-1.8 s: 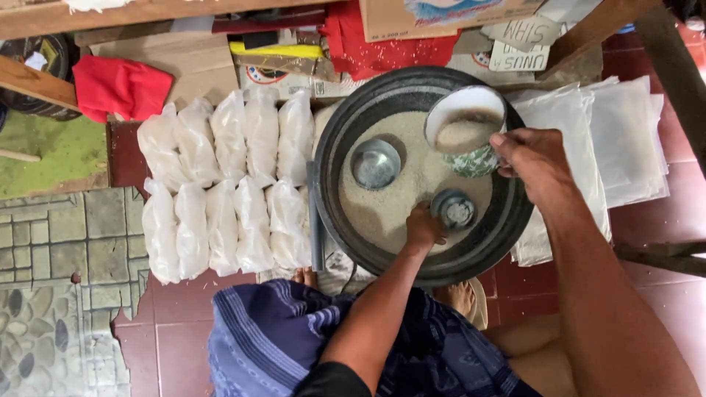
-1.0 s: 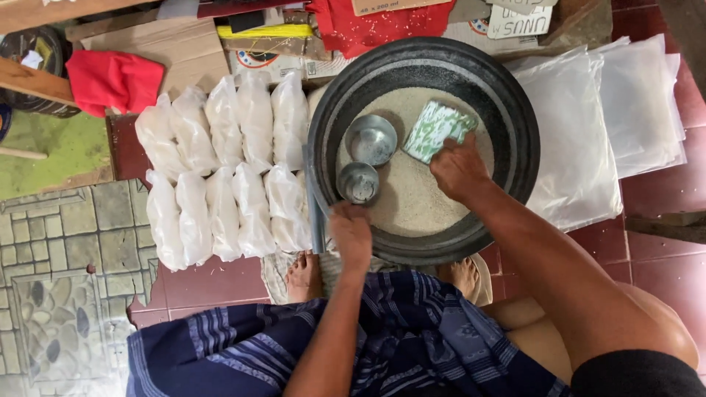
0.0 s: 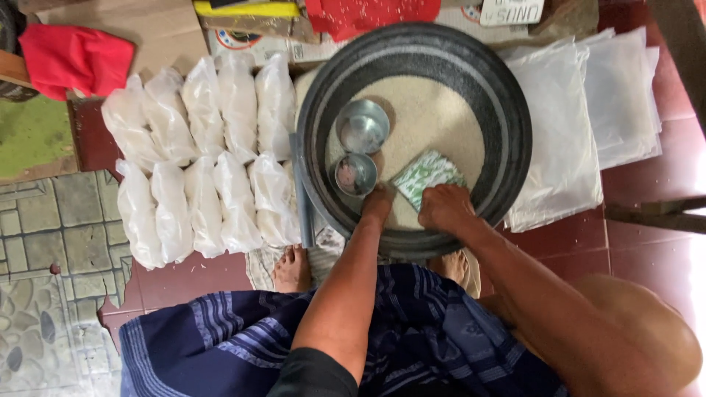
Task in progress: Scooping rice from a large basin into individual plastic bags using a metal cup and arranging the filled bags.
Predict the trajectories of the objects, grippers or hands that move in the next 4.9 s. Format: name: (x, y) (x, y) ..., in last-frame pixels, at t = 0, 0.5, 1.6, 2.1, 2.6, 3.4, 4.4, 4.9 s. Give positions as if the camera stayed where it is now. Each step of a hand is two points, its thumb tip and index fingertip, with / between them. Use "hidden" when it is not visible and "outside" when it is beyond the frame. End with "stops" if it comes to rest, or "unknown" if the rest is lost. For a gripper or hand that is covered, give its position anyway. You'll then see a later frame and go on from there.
green and white enamel mug: (427, 180) (432, 180) (538, 168) (522, 191) (518, 195) (552, 205) (552, 178) (560, 171)
narrow steel measuring cup: (355, 174) (355, 174) (387, 189) (401, 191) (406, 190) (412, 193) stops
left hand: (385, 190)/(381, 192) (423, 166)/(417, 172) (375, 188)/(371, 184) (387, 194)/(376, 171) (402, 205)/(389, 172) (354, 204)/(318, 186) (349, 202)/(310, 185) (348, 203)/(308, 188)
right hand: (426, 205)/(434, 214) (445, 173)/(456, 182) (528, 163)/(534, 167) (490, 173)/(516, 190) (476, 167)/(499, 175) (488, 155)/(511, 151) stops

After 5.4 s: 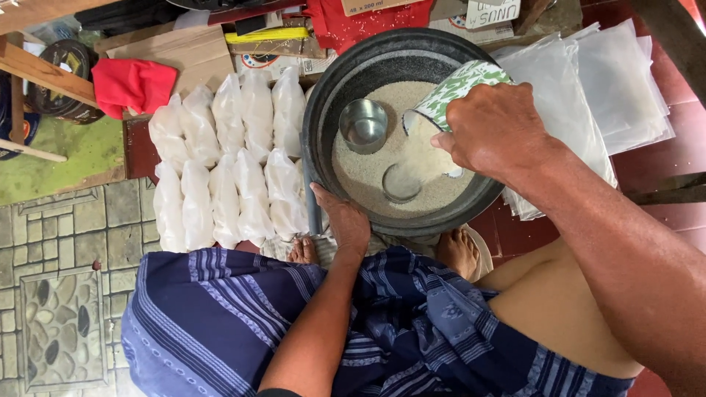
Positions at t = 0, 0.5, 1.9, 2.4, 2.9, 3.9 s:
green and white enamel mug: (452, 105) (461, 88) (446, 98) (456, 109) (449, 126) (426, 114)
grey plastic pipe: (311, 198) (311, 198) (311, 198) (311, 198) (309, 187) (374, 180)
left hand: (347, 199)/(309, 183) (350, 203)/(315, 186) (349, 201)/(310, 186) (337, 200)/(312, 189) (318, 214)/(303, 205) (358, 199)/(357, 181)
right hand: (447, 134)/(471, 132) (445, 132)/(475, 131) (430, 140)/(456, 139) (470, 109)/(484, 113) (469, 130)/(469, 141) (404, 183)/(387, 168)

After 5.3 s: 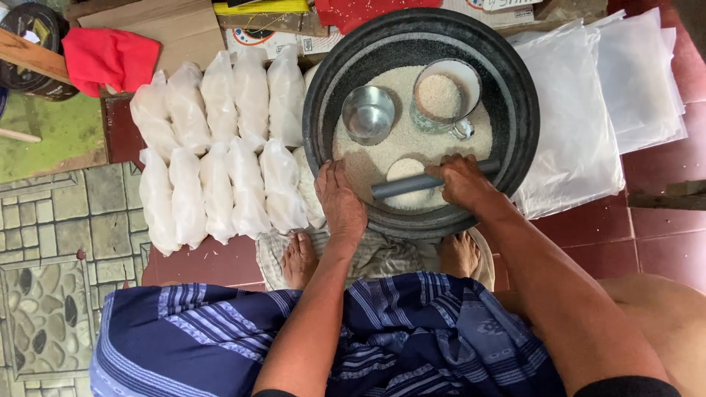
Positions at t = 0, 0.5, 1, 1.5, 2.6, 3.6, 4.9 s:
narrow steel measuring cup: (409, 183) (409, 183) (409, 183) (425, 176) (408, 171) (446, 100) (436, 43)
grey plastic pipe: (432, 179) (424, 163) (312, 178) (325, 162) (317, 194) stops
left hand: (353, 186)/(344, 157) (362, 178)/(350, 157) (314, 168)/(302, 159) (326, 187)/(307, 160) (379, 153)/(389, 150) (340, 171)/(311, 154) (344, 182)/(312, 158)
right hand: (444, 186)/(429, 174) (437, 175)/(429, 155) (395, 174)/(393, 155) (406, 194)/(434, 158) (387, 179)/(414, 150) (457, 89)/(475, 81) (445, 34)/(457, 20)

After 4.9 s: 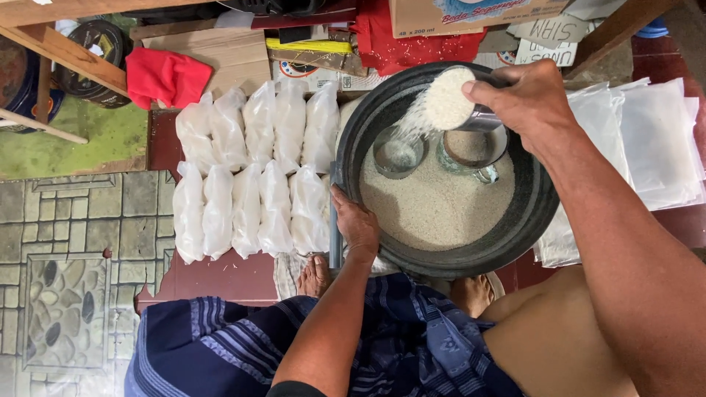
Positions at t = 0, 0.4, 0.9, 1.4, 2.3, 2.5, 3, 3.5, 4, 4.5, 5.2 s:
narrow steel measuring cup: (463, 99) (464, 99) (470, 93) (462, 92) (458, 87) (456, 88) (461, 79) (461, 73) (450, 69) (453, 69) (439, 69)
right hand: (472, 93)/(483, 82) (470, 91)/(483, 74) (478, 83)/(505, 57) (468, 85)/(481, 64) (460, 86)/(480, 64) (457, 87)/(471, 70) (460, 81)/(479, 64) (453, 75)/(468, 61) (444, 74)/(459, 64) (445, 72)/(467, 54) (432, 77)/(447, 57)

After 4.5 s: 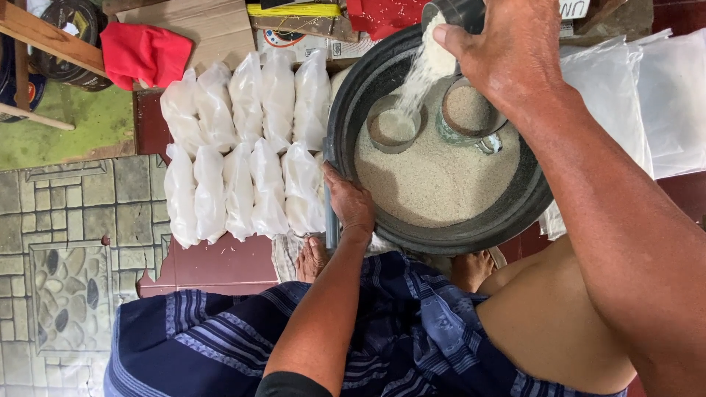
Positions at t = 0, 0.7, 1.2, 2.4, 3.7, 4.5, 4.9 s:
narrow steel measuring cup: (452, 24) (436, 25) (449, 21) (437, 22) (431, 27) (423, 26) (421, 29)
right hand: (444, 29)/(469, 5) (428, 35)/(445, 10) (442, 29)/(468, 8) (430, 35)/(452, 13) (420, 38)/(443, 19) (412, 40)/(439, 27) (416, 46)/(439, 32)

